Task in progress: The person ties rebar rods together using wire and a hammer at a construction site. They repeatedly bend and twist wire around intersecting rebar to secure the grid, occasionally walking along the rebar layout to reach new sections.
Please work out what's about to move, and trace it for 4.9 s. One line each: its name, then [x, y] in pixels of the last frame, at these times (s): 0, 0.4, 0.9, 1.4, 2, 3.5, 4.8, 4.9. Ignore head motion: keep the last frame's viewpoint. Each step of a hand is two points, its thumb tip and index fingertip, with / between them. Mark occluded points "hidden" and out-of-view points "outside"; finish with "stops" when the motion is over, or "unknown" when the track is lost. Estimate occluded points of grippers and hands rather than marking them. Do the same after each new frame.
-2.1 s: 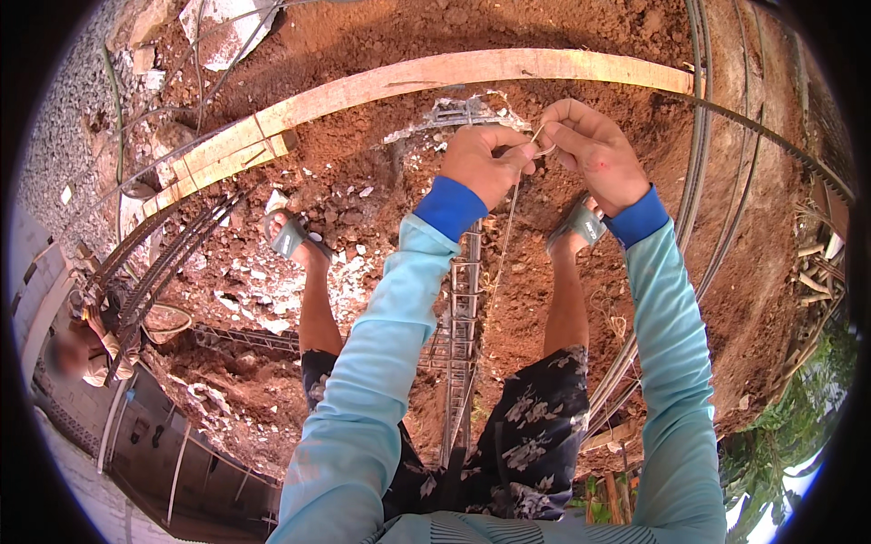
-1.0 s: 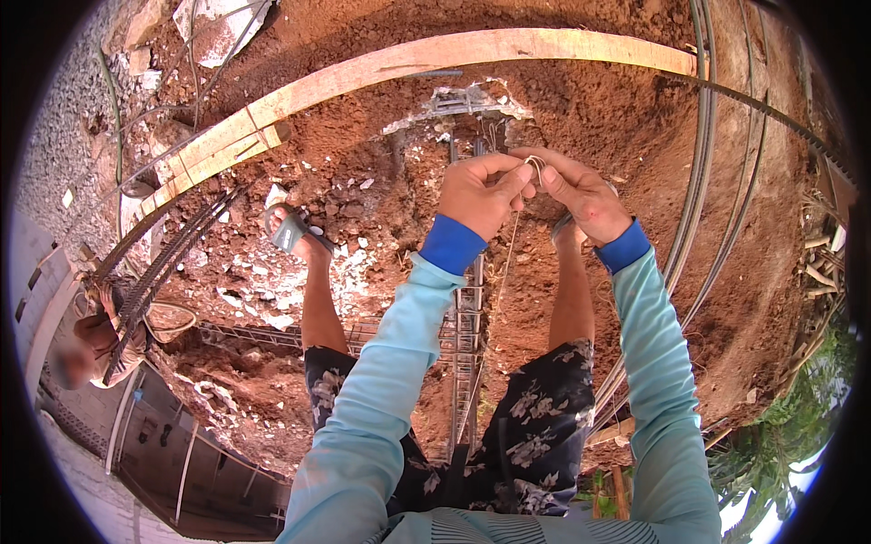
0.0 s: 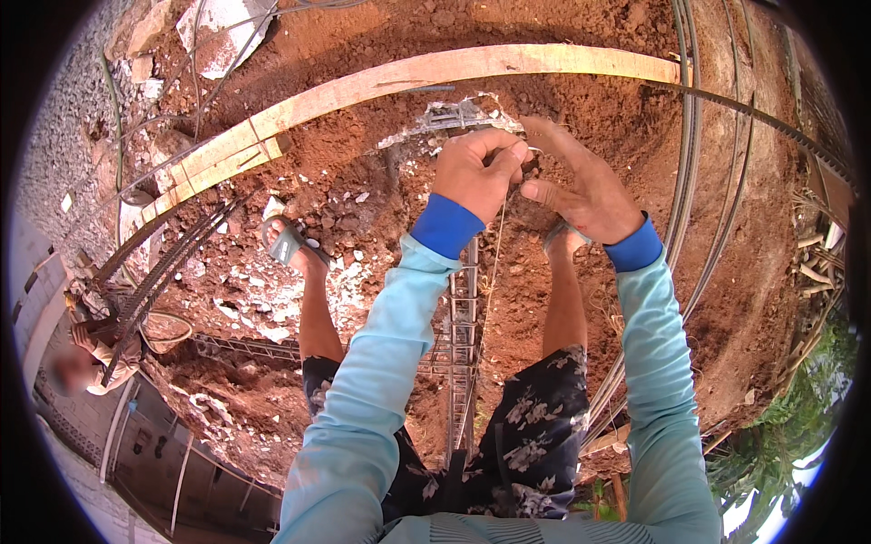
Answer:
thin white string line: [505, 201] [519, 152] [510, 131] [495, 144] [494, 218] [491, 239] [495, 228] [494, 226]
left hand: [522, 149]/[525, 153] [527, 115]/[533, 120] [515, 123]/[522, 126] [492, 149]/[499, 151] [500, 181]/[498, 176] [491, 227]/[498, 227] [483, 233]/[488, 239] [478, 229]/[485, 236]
right hand: [532, 172]/[532, 139] [537, 87]/[538, 90] [536, 44]/[540, 48] [538, 175]/[539, 166] [517, 182]/[511, 173] [508, 259]/[488, 253] [504, 226]/[504, 225] [510, 220]/[507, 221]

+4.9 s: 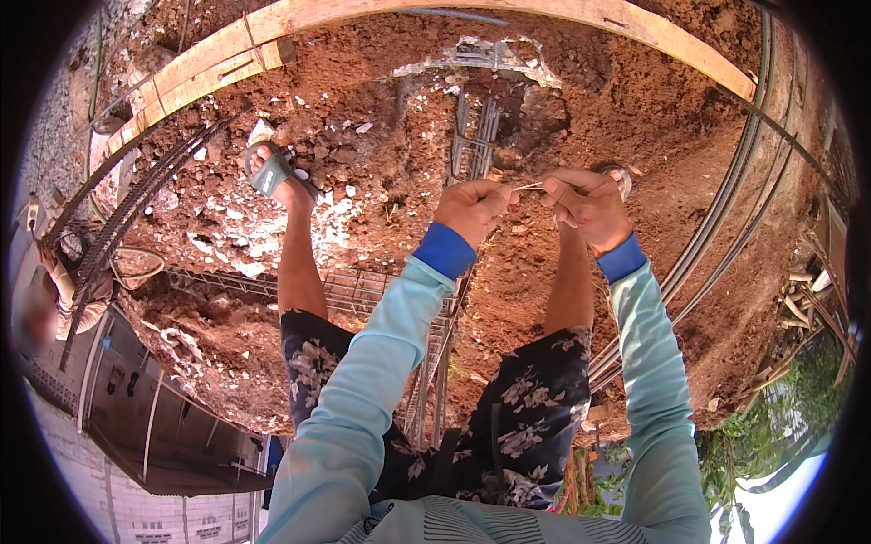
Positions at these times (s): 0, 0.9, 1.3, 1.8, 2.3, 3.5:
thin white string line: [527, 188] [503, 213] [503, 208] [516, 208] [508, 197] [546, 174]
left hand: [509, 189]/[513, 197] [517, 222]/[512, 221] [505, 215]/[500, 211] [510, 208]/[512, 200] [512, 201]/[512, 195] [526, 184]/[531, 173]
right hand: [548, 186]/[542, 185] [520, 207]/[519, 202] [516, 211]/[513, 204] [527, 199]/[521, 206] [525, 200]/[527, 192] [576, 161]/[568, 161]

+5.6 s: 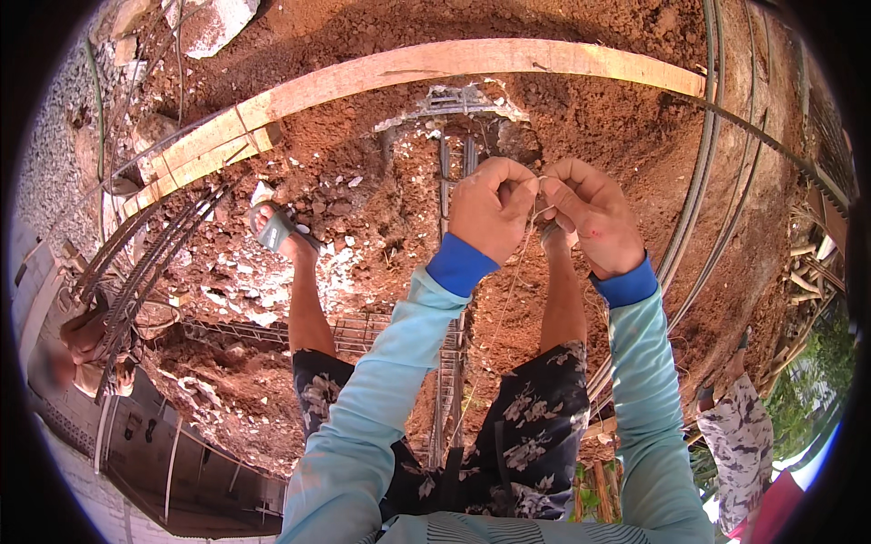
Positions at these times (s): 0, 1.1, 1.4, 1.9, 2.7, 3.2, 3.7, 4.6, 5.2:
thin white string line: [533, 215] [532, 111] [532, 108] [519, 107] [513, 108] [515, 108] [561, 297] stops
left hand: [532, 186]/[529, 180] [534, 148]/[542, 164] [536, 146]/[544, 162] [526, 144]/[533, 157] [527, 143]/[534, 153] [510, 115]/[495, 97] [282, 281]/[280, 270] [624, 276]/[611, 244] [571, 293]/[551, 263]
right hand: [549, 183]/[542, 188] [553, 54]/[551, 51] [559, 52]/[556, 49] [545, 52]/[540, 50] [547, 73]/[544, 56] [535, 83]/[540, 58] [513, 323]/[519, 310] [373, 379]/[372, 370] [445, 362]/[432, 351]

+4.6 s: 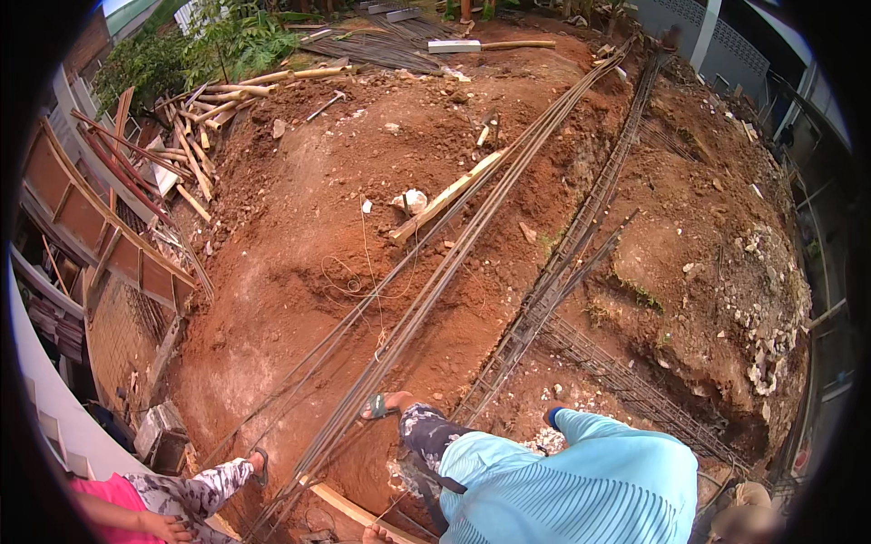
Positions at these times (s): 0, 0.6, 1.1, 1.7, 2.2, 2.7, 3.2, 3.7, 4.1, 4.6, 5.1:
left hand: [369, 505]/[371, 504] [385, 511]/[389, 511] outside [414, 484]/[421, 486] [416, 527]/[425, 526] outside/[479, 539] [476, 515]/[480, 510] [499, 517]/[500, 512] [510, 506]/[511, 499] [423, 513]/[425, 519] [376, 511]/[371, 525]
right hand: [549, 421]/[549, 419] [499, 404]/[505, 406] [493, 398]/[497, 402] [520, 416]/[522, 413] [481, 402]/[488, 399] [456, 381]/[456, 386] [433, 361]/[434, 362] [425, 386]/[429, 380] [401, 397]/[398, 388] [388, 474]/[389, 469] [408, 461]/[410, 458]

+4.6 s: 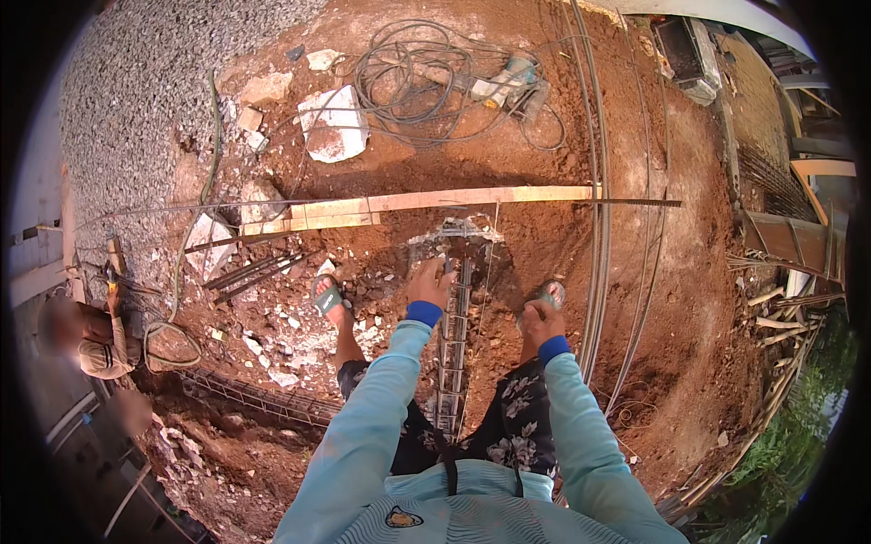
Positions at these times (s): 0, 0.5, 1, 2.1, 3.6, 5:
left hand: [452, 273]/[442, 260] [498, 212]/[491, 185] [484, 205]/[483, 181] [376, 378]/[358, 362] [353, 348]/[337, 345] [354, 381]/[337, 371]
right hand: [528, 308]/[527, 309] [503, 309]/[501, 310] [507, 344]/[506, 344] [536, 359]/[539, 359] [480, 309]/[481, 313] [506, 403]/[535, 399]

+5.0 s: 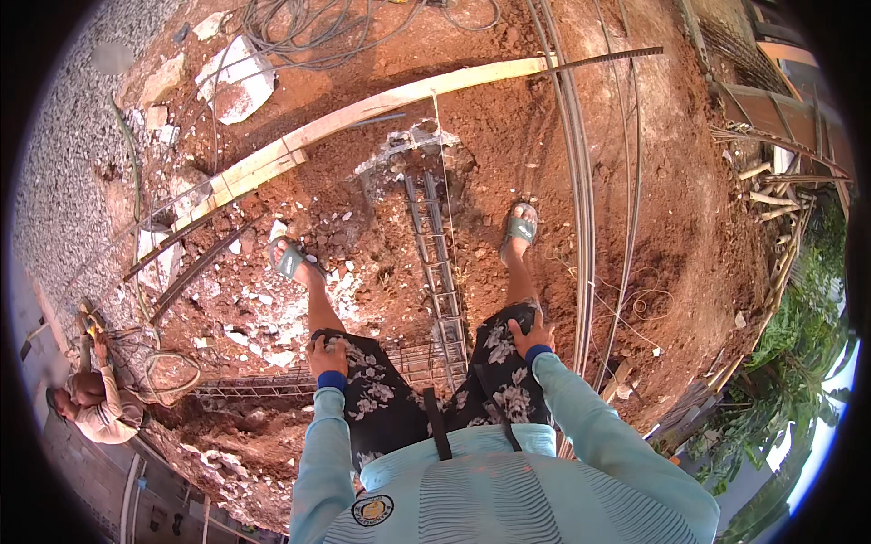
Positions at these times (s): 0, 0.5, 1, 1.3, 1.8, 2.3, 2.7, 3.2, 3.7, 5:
metal-handled claw hammer: hidden [723, 368] [723, 368] [723, 368] [723, 368] [723, 368] [723, 368] [723, 368] [723, 368] [691, 360]
left hand: [341, 342]/[321, 336] [314, 306]/[298, 301] [347, 244]/[345, 239] [411, 225]/[406, 219] [373, 238]/[360, 240] [319, 261]/[326, 267] [596, 278]/[592, 266] [693, 303]/[704, 294] [685, 303]/[695, 291] [685, 305]/[696, 291]
right hand: [511, 322]/[542, 310] [485, 384]/[491, 381] [456, 363]/[455, 361] [476, 336]/[473, 333] [527, 336]/[519, 334] [457, 373]/[457, 369] [637, 359]/[636, 361] [676, 328]/[680, 338] [704, 347]/[704, 349] [675, 357]/[667, 363]

